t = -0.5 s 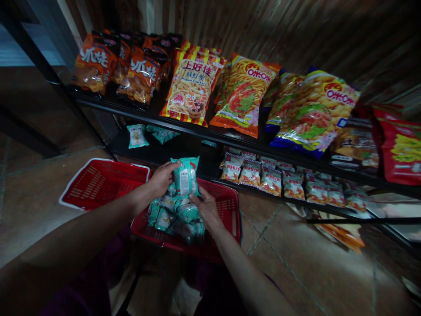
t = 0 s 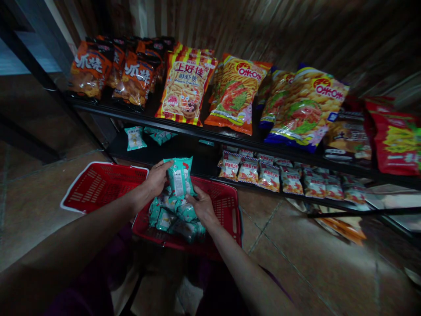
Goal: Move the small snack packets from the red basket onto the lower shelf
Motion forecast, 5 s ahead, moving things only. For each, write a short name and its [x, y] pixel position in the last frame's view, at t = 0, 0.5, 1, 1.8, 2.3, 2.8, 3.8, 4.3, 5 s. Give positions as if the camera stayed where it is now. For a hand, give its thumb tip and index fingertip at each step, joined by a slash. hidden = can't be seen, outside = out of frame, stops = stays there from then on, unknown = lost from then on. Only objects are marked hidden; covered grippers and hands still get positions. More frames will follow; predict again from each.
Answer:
small teal and white snack packet: [180, 176] [179, 176] [179, 175] [182, 177] [183, 181] [185, 181] [188, 174] [187, 174] [185, 178]
right hand: [185, 196]/[186, 184] [185, 196]/[185, 184] [187, 196]/[188, 181] [196, 192]/[196, 183] [198, 189]/[199, 190] [202, 186]/[202, 187] [194, 191]/[200, 194] [193, 191]/[200, 190] [194, 198]/[192, 177]

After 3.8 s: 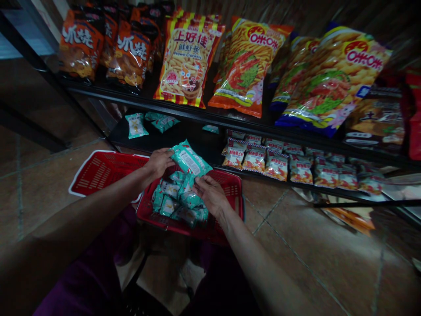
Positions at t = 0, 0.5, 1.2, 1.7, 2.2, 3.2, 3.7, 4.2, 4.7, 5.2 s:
small teal and white snack packet: [190, 161] [188, 160] [187, 165] [184, 168] [185, 170] [187, 173] [191, 170] [192, 169] [187, 174] [184, 174]
left hand: [175, 151]/[176, 151] [170, 148]/[173, 149] [175, 153]/[177, 153] [175, 155]/[177, 157] [175, 155]/[176, 156] [181, 158]/[182, 156] [179, 150]/[180, 152] [178, 153]/[181, 151] [182, 159]/[182, 157] [177, 156]/[176, 154]
right hand: [196, 178]/[202, 181] [195, 178]/[202, 177] [196, 185]/[194, 164] [188, 189]/[186, 169] [180, 192]/[190, 167] unknown

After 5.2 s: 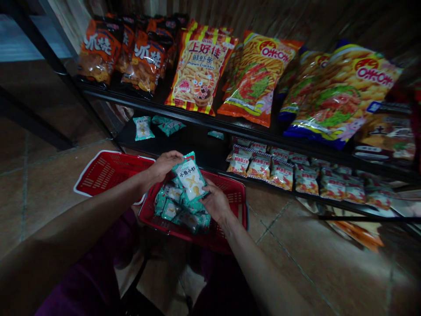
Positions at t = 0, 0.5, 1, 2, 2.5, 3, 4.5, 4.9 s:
small teal and white snack packet: [191, 179] [195, 177] [196, 176] [194, 170] stops
left hand: [184, 160]/[183, 159] [188, 156]/[187, 161] [191, 162]/[186, 162] [185, 157]/[180, 156] [192, 160]/[193, 161] [192, 162]/[193, 163] [189, 163]/[188, 169] [188, 165]/[185, 161]
right hand: [202, 189]/[199, 176] [205, 187]/[202, 180] [205, 185]/[206, 183] [194, 186]/[201, 181] [193, 185]/[201, 181] [196, 182]/[201, 184] [196, 183]/[201, 177] [196, 184]/[199, 173]

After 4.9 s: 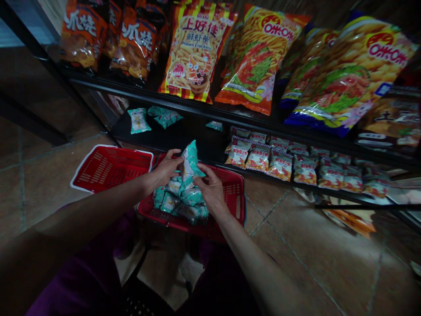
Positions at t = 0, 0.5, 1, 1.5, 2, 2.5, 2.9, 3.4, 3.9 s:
right hand: [194, 176]/[196, 166] [193, 179]/[191, 168] [190, 180]/[188, 171] [193, 177]/[194, 169] [198, 176]/[203, 175] [195, 178]/[202, 174] [195, 178]/[203, 171] [196, 177]/[200, 173] [205, 160]/[199, 162]

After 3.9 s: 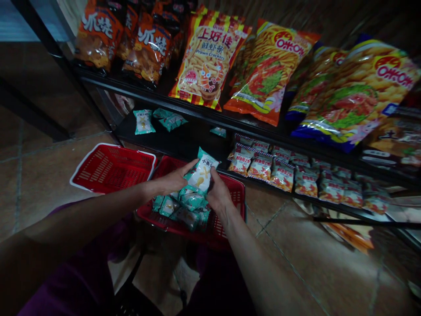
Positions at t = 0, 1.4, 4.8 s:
small teal and white snack packet: [202, 172] [191, 172] [218, 134]
left hand: [193, 189]/[200, 160] [187, 150]/[186, 155] [217, 141]/[217, 139]
right hand: [210, 166]/[203, 168] [192, 178]/[195, 174] unknown

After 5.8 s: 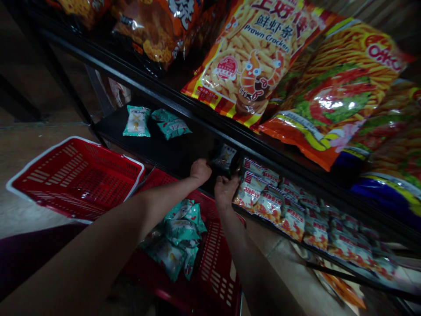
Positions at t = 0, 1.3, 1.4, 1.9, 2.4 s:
small teal and white snack packet: [187, 213] [188, 222] [188, 228] [199, 235] [192, 229]
left hand: [207, 166]/[211, 164] [181, 197]/[183, 202] [181, 196]/[181, 201] [186, 202]/[186, 187] [190, 199]/[188, 194]

